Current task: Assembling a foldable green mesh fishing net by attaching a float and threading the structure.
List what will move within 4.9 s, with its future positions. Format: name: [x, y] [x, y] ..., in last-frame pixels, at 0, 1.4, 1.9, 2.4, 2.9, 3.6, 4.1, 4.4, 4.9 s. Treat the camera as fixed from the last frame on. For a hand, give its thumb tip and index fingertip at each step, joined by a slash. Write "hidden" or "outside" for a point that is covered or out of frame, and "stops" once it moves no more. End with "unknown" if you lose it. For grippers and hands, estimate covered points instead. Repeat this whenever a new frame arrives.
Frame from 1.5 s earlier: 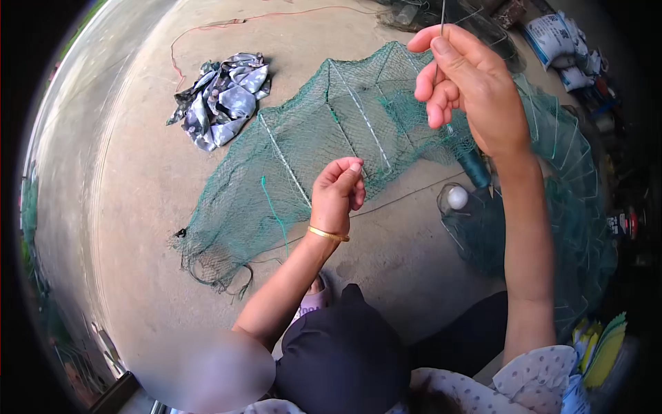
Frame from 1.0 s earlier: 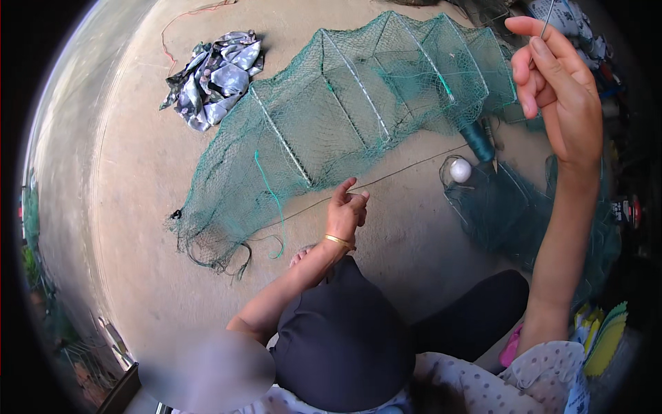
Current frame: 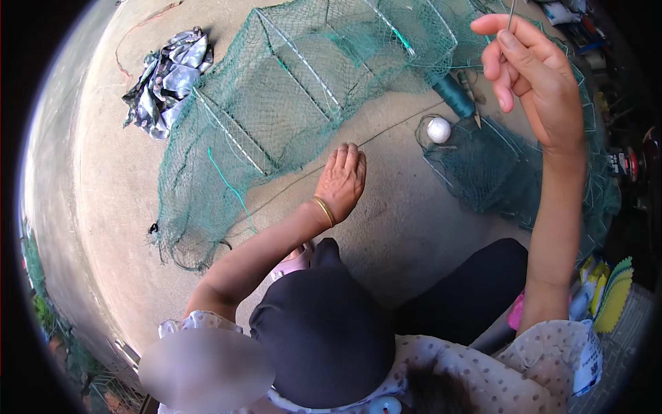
long metal needle: [511, 17] [393, 105] [399, 89] [409, 80] [480, 150] [541, 248] [457, 167] [398, 125] [320, 84]
thin dark thread: hidden [334, 145] [318, 132] [330, 107] [309, 104] [472, 262] [386, 183] [339, 145] [284, 105]
left hand: [360, 172]/[370, 154] [321, 131]/[301, 98] [338, 139]/[340, 131] [291, 103]/[294, 109] [301, 112]/[305, 117] [293, 100]/[302, 104] [287, 95]/[295, 97] [277, 87]/[284, 88] [278, 108]/[282, 109]
right hand: [507, 32]/[473, 24] [342, 130]/[336, 135] [331, 116]/[320, 123] [367, 97]/[350, 80] [325, 97]/[324, 93] [489, 240]/[477, 215] [531, 282]/[531, 284] [514, 244]/[512, 225] [287, 99]/[285, 95]

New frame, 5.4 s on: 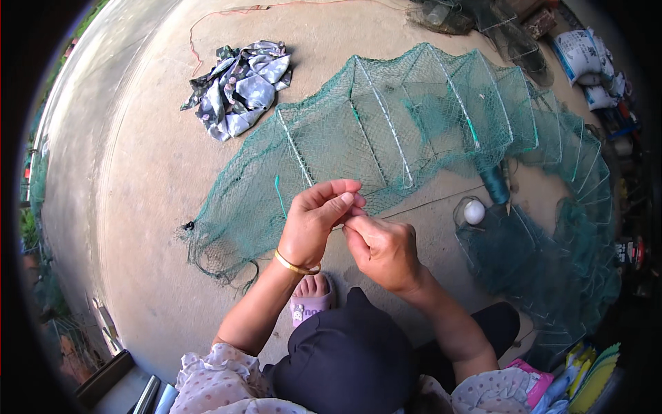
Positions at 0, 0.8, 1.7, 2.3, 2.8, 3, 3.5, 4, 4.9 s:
long metal needle: [413, 173] [422, 191] [406, 194] [387, 181] [354, 176] [360, 186] [376, 215] [363, 206] hidden
thin dark thread: [350, 215] [344, 191] [363, 196] [339, 202] [334, 198] [326, 192] [340, 183] [334, 184] [343, 177]
left hand: [348, 194]/[358, 186] [299, 180]/[311, 165] [354, 197]/[353, 190] [320, 181]/[335, 182] [322, 189]/[337, 193] [317, 186]/[332, 190] [330, 184]/[334, 183] [328, 180]/[332, 184] [332, 187]/[335, 183]
right hand: [352, 226]/[353, 224] [376, 191]/[366, 198] [372, 195]/[375, 199] [342, 182]/[333, 181] [333, 169]/[319, 174] [330, 178]/[324, 184] [350, 183]/[353, 182] [347, 188]/[354, 188] [347, 177]/[347, 179]

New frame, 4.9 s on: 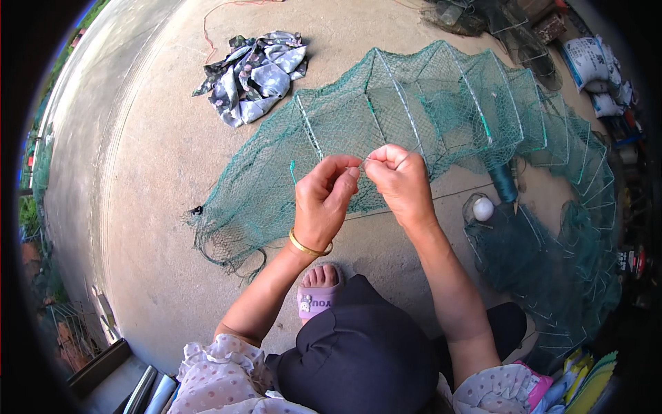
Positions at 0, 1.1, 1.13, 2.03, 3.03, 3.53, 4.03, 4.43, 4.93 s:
long metal needle: hidden [397, 146] [396, 147] [418, 115] [480, 188] [493, 207] [487, 212] [478, 205] [412, 168]
white foam ball float: [482, 209] [482, 209] [482, 209] [482, 209] [482, 209] [482, 209] [480, 218] [464, 225] [253, 253]
thin dark thread: [363, 162] [341, 186] [340, 186] [382, 205] hidden hidden hidden hidden hidden
left hand: [352, 171]/[354, 167] [328, 207]/[333, 209] [329, 210]/[334, 211] [384, 291]/[389, 293] [376, 146]/[385, 144] [373, 147]/[386, 142] [458, 222]/[462, 217] [466, 222]/[462, 211] [246, 260]/[252, 234]
right hand: [366, 162]/[366, 165] [349, 153]/[349, 163] [348, 153]/[348, 163] [377, 116]/[373, 130] [521, 273]/[513, 280] [488, 223]/[489, 221] [479, 227]/[480, 221] [470, 240]/[462, 208] [435, 183]/[435, 190]

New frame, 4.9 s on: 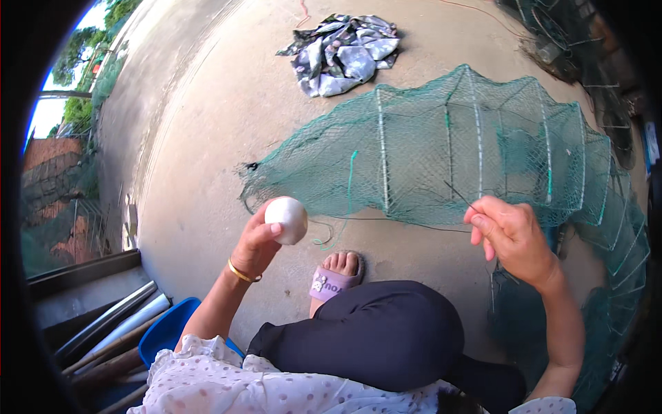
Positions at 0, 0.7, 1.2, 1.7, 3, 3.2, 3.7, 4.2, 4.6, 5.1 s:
long metal needle: [460, 197] [309, 213] [269, 202] [226, 238] [472, 159] [458, 152] [451, 153] [459, 159] [456, 165] [457, 166]
white foam ball float: [287, 220] [242, 208] [236, 230] [335, 186] [407, 163] [404, 165] [418, 156] [423, 155] [435, 157] [436, 162]
green foldable mesh fishing net: [502, 150] [502, 150] [498, 143] [502, 155] [506, 155] [507, 149] [512, 148] [513, 154] stops
left hand: [278, 224]/[293, 202] [242, 209]/[251, 197] [210, 228]/[252, 204] [332, 197]/[339, 179] [381, 146]/[431, 143] [380, 152]/[428, 143] [404, 160]/[433, 144] [414, 162]/[428, 143] [418, 166]/[427, 140] [416, 161]/[418, 155]
right hand: [476, 220]/[474, 226] [310, 224]/[306, 228] [273, 210]/[269, 213] [246, 247]/[248, 248] [493, 171]/[494, 170] [480, 159]/[483, 161] [472, 159]/[475, 161] [478, 170]/[479, 171] [462, 169]/[464, 172] [461, 169]/[460, 170]

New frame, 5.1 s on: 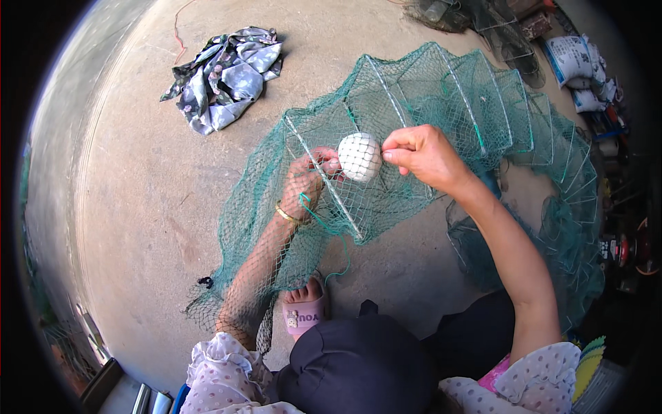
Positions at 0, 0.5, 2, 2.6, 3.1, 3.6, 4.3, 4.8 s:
long metal needle: [382, 153] hidden [315, 182] hidden hidden hidden hidden hidden
white foam ball float: [359, 157] [350, 153] [342, 164] hidden hidden hidden hidden [343, 156]
left hand: [337, 164]/[337, 157] [323, 164]/[322, 158] [315, 165]/[314, 158] [330, 158]/[325, 141] [338, 153]/[334, 137] [340, 163]/[340, 151] [293, 156]/[323, 151] [254, 166]/[321, 149]
right hand: [387, 156]/[386, 157] [396, 155]/[393, 140] [328, 202]/[327, 197] [351, 177]/[350, 175] [353, 150]/[352, 147] [352, 146]/[360, 144] [624, 157]/[611, 176] unknown

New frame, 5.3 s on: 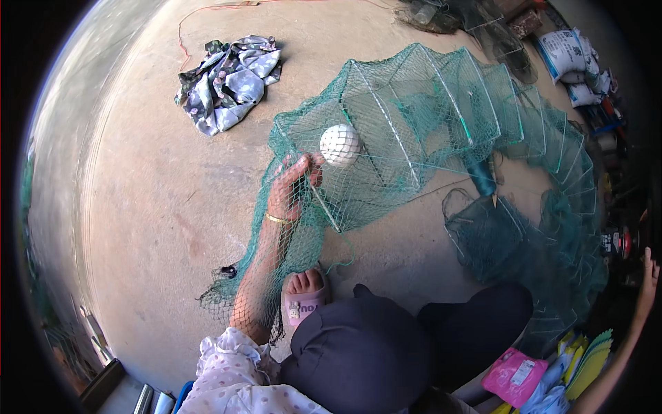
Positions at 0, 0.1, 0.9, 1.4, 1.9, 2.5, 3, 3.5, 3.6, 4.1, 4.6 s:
long metal needle: hidden hidden hidden [390, 149] [371, 151] hidden hidden hidden hidden hidden hidden
white foam ball float: [339, 146] [346, 146] [348, 154] [345, 157] [350, 157] [357, 157] [356, 154] [356, 159] [357, 158] [349, 157] [348, 159]
left hand: [305, 158]/[309, 159] [307, 158]/[310, 159] [298, 161]/[308, 158] [294, 161]/[306, 160] [306, 162]/[316, 160] [312, 161]/[329, 157] [312, 162]/[324, 157] [308, 164]/[320, 158] [308, 163]/[322, 158] [306, 161]/[314, 161] [324, 182]/[320, 166]
right hand: [643, 256]/[640, 260] [637, 254]/[635, 262] [526, 160]/[521, 156] [411, 148]/[410, 145] [382, 151]/[379, 149] [385, 148]/[380, 145] [387, 146]/[388, 143] [388, 147]/[384, 147] [384, 148]/[381, 147] [382, 153]/[380, 151] [374, 157]/[372, 154]

